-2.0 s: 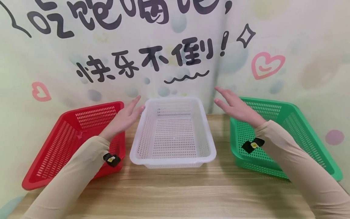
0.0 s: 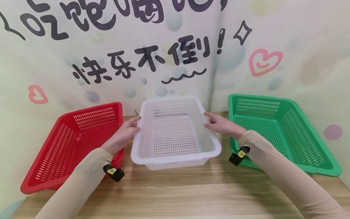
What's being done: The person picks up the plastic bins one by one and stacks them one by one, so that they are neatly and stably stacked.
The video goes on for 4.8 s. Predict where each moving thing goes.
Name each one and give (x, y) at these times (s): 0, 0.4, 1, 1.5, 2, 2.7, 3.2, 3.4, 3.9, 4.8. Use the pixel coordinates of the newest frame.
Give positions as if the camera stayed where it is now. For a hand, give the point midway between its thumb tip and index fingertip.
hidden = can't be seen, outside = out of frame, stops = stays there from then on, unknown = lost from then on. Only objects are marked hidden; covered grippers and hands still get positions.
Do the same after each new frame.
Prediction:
white plastic basket: (174, 132) (175, 129) (182, 124) (186, 123) (193, 119) (199, 111) (207, 106) (211, 105) (218, 105) (229, 104)
left hand: (141, 122) (140, 116) (145, 113) (148, 112) (152, 111) (156, 103) (162, 97) (164, 96) (171, 95) (178, 95)
right hand: (204, 118) (206, 116) (216, 110) (220, 109) (227, 104) (237, 96) (246, 91) (249, 91) (258, 93) (269, 92)

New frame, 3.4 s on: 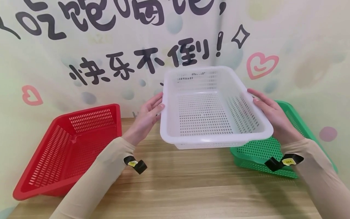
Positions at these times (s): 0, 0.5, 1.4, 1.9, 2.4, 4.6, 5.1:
white plastic basket: (211, 108) (218, 107) (229, 106) (234, 108) (251, 114) (279, 127) (274, 133)
left hand: (163, 98) (170, 97) (178, 97) (182, 99) (196, 100) (233, 114) (230, 121)
right hand: (248, 94) (258, 97) (269, 95) (276, 96) (293, 102) unknown

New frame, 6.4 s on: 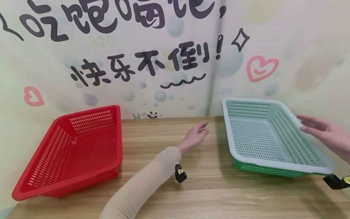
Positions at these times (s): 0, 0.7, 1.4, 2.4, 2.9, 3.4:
left hand: (208, 126) (192, 121) (177, 121) (139, 120) (116, 122) (91, 124)
right hand: (297, 121) (264, 118) (239, 115) (209, 114) (192, 115) (176, 120)

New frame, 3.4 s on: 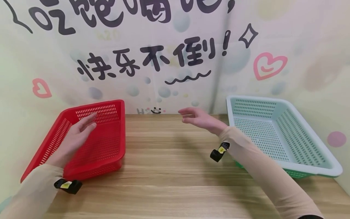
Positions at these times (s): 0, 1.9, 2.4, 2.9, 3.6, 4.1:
red plastic basket: (81, 141) (81, 142) (80, 142) (89, 140) (105, 135) (117, 131)
right hand: (179, 116) (119, 131) (118, 131) (127, 131) (143, 128) (153, 126)

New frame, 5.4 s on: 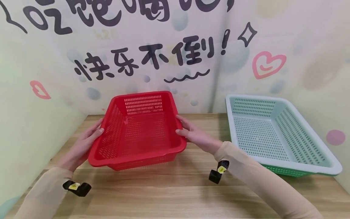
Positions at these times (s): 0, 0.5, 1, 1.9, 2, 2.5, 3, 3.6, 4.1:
red plastic basket: (139, 130) (153, 126) (168, 124) (194, 119) (196, 119) (201, 115) (211, 108) (229, 107) (247, 106)
left hand: (104, 123) (116, 120) (130, 117) (154, 110) (156, 110) (160, 104) (167, 96) (181, 94) (195, 94)
right hand: (175, 124) (189, 120) (203, 120) (233, 108) (235, 108) (241, 107) (253, 100) (272, 97) (291, 96)

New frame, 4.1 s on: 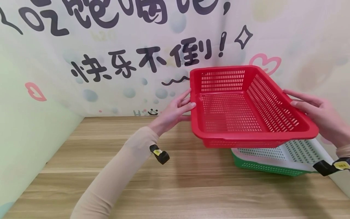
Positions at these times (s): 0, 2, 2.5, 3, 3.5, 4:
red plastic basket: (244, 108) (276, 121) (271, 127) stops
left hand: (194, 96) (229, 112) (219, 117) (212, 121) (203, 123) unknown
right hand: (287, 98) (315, 115) (302, 120) (287, 119) (271, 115) unknown

